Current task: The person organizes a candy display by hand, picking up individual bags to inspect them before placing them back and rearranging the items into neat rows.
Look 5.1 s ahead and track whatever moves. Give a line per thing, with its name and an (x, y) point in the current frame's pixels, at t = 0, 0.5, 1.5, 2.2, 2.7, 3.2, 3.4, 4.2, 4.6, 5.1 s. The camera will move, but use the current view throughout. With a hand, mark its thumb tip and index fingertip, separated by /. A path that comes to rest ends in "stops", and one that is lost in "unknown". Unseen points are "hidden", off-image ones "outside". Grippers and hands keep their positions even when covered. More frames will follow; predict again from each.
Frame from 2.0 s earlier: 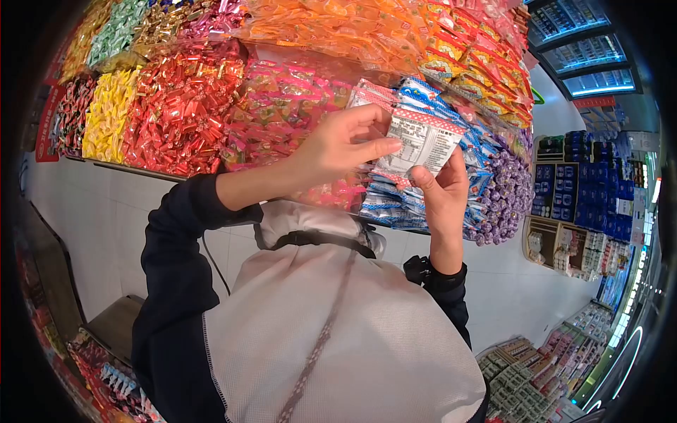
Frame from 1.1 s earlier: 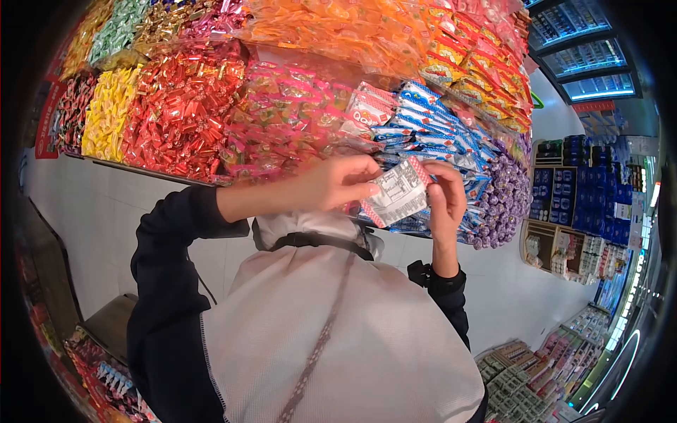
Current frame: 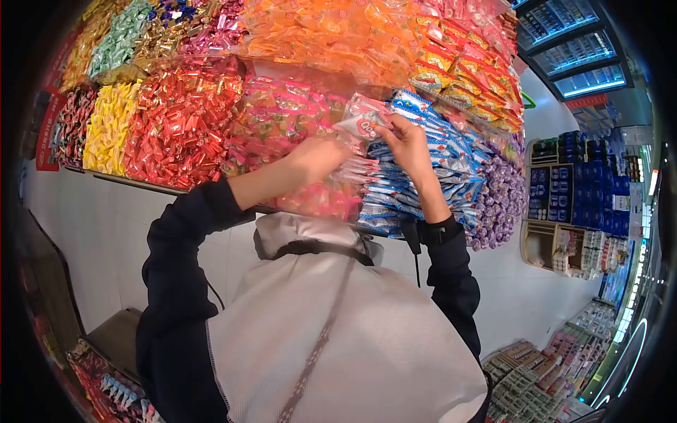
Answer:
pink and white QQ candy bag: hidden hidden hidden (360, 159) (377, 152) (421, 180) (421, 168) (428, 167) (423, 167) (408, 189)
left hand: (337, 163)/(338, 158) (332, 153)/(336, 148) (352, 143)/(352, 140) (351, 158)/(347, 155) (362, 144)/(362, 136) (425, 141)/(433, 137) (392, 148)/(398, 147) (402, 179)/(404, 163) (393, 177)/(397, 162) (385, 183)/(388, 186)
right hand: (380, 130)/(381, 125) (367, 142)/(366, 139) (405, 141)/(407, 134) (402, 180)/(400, 175) (418, 183)/(413, 177) (436, 183)/(410, 172) (432, 185)/(430, 173) (434, 186)/(440, 183) (427, 186)/(433, 184) (429, 189)/(437, 169)

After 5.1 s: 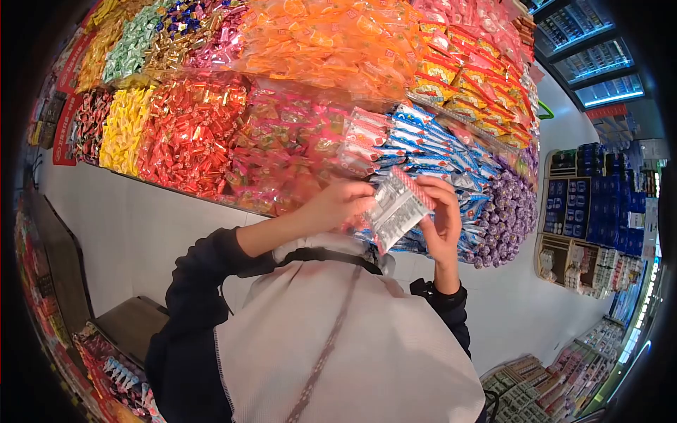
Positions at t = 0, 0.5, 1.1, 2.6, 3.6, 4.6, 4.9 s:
pink and white QQ candy bag: (396, 210) (397, 166) (351, 163) hidden hidden hidden hidden
left hand: (373, 203)/(379, 204) (351, 176)/(356, 166) (330, 186)/(333, 186) (363, 151)/(368, 160) (352, 181)/(359, 166) (316, 200)/(324, 194) (330, 159)/(334, 156)
right hand: (415, 212)/(425, 192) (411, 172)/(420, 173) (357, 173)/(356, 170) (398, 184)/(403, 178) (400, 161)/(402, 155) (351, 185)/(350, 182) (372, 151)/(370, 145)

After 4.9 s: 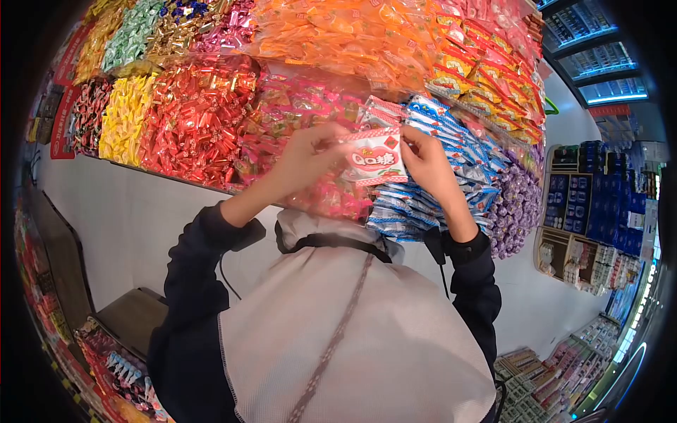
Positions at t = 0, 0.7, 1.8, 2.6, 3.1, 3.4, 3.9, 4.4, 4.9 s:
pink and white QQ candy bag: (374, 157) (406, 146) (407, 170) (369, 190) hidden hidden hidden hidden hidden
left hand: (351, 149)/(355, 145) (367, 142)/(376, 129) (383, 156)/(385, 143) (359, 188)/(360, 181) (360, 183)/(368, 175) (365, 187)/(371, 171) (358, 183)/(364, 179) (385, 135)/(392, 126) (378, 120)/(382, 109)
right hand: (392, 142)/(389, 135) (425, 167)/(423, 162) (411, 166)/(397, 156) (361, 218)/(356, 198) (409, 205)/(405, 190) (427, 209)/(426, 198) (429, 210)/(426, 202) (433, 182)/(428, 173) (411, 134)/(411, 127)

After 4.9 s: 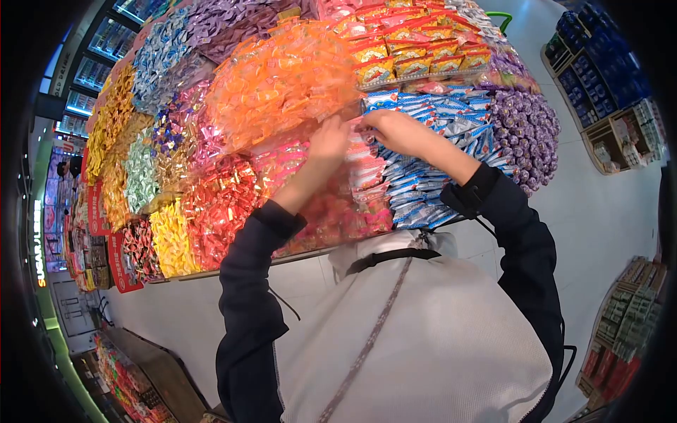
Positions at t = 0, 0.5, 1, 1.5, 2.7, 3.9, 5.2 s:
left hand: (348, 139)/(345, 130) (350, 148)/(347, 148) (352, 143)/(350, 137) (325, 160)/(322, 148) (334, 201)/(332, 189) (478, 185)/(476, 176) (514, 193)/(506, 184)
right hand: (370, 133)/(368, 129) (363, 133)/(364, 130) (364, 130)/(364, 129) (439, 125)/(437, 114) (440, 207)/(439, 199) (536, 174)/(534, 168) (527, 154)/(527, 155)

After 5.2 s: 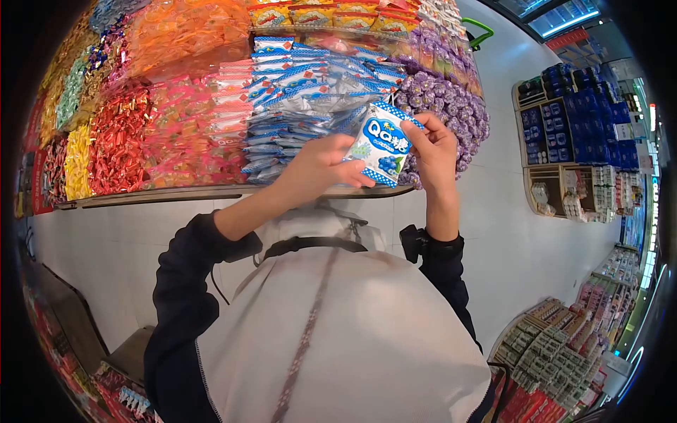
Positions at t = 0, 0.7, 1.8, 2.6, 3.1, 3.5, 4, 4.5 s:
blue and white QQ candy bag: (383, 144) (379, 150) (378, 172) (375, 142) (364, 141) (361, 140) hidden hidden
left hand: (365, 162)/(367, 153) (357, 168)/(362, 156) (360, 183)/(362, 176) (340, 158)/(350, 149) (333, 157)/(341, 149) (335, 155)/(341, 147) (340, 157)/(346, 148) (345, 155)/(347, 156)
right hand: (405, 124)/(406, 125) (402, 140)/(404, 134) (390, 149)/(388, 137) (395, 151)/(394, 138) (381, 151)/(379, 148) (381, 151)/(380, 150) (387, 140)/(385, 131) (379, 140)/(373, 136)

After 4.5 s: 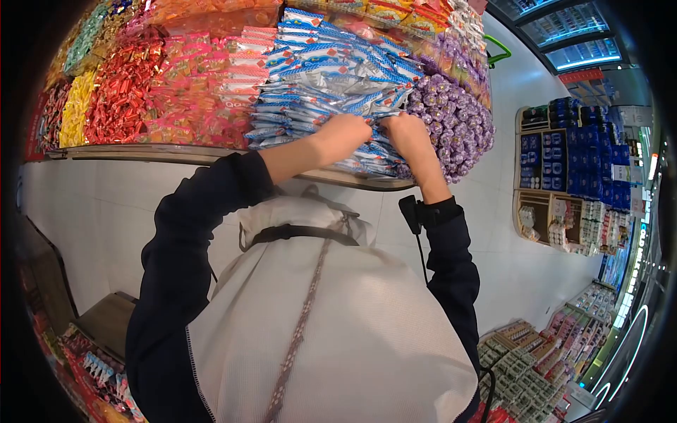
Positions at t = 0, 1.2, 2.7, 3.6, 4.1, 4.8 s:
blue and white QQ candy bag: hidden hidden (349, 89) (367, 123) (362, 121) (366, 116)
left hand: (353, 137)/(355, 139) (270, 153)/(279, 141) (322, 68)/(330, 63) (347, 99)/(347, 112) (341, 92)/(349, 107) (339, 90)/(352, 96)
right hand: (389, 130)/(383, 125) (398, 138)/(393, 128) (394, 121)/(378, 113) (350, 147)/(368, 104) (353, 147)/(367, 112) (378, 128)/(375, 114)

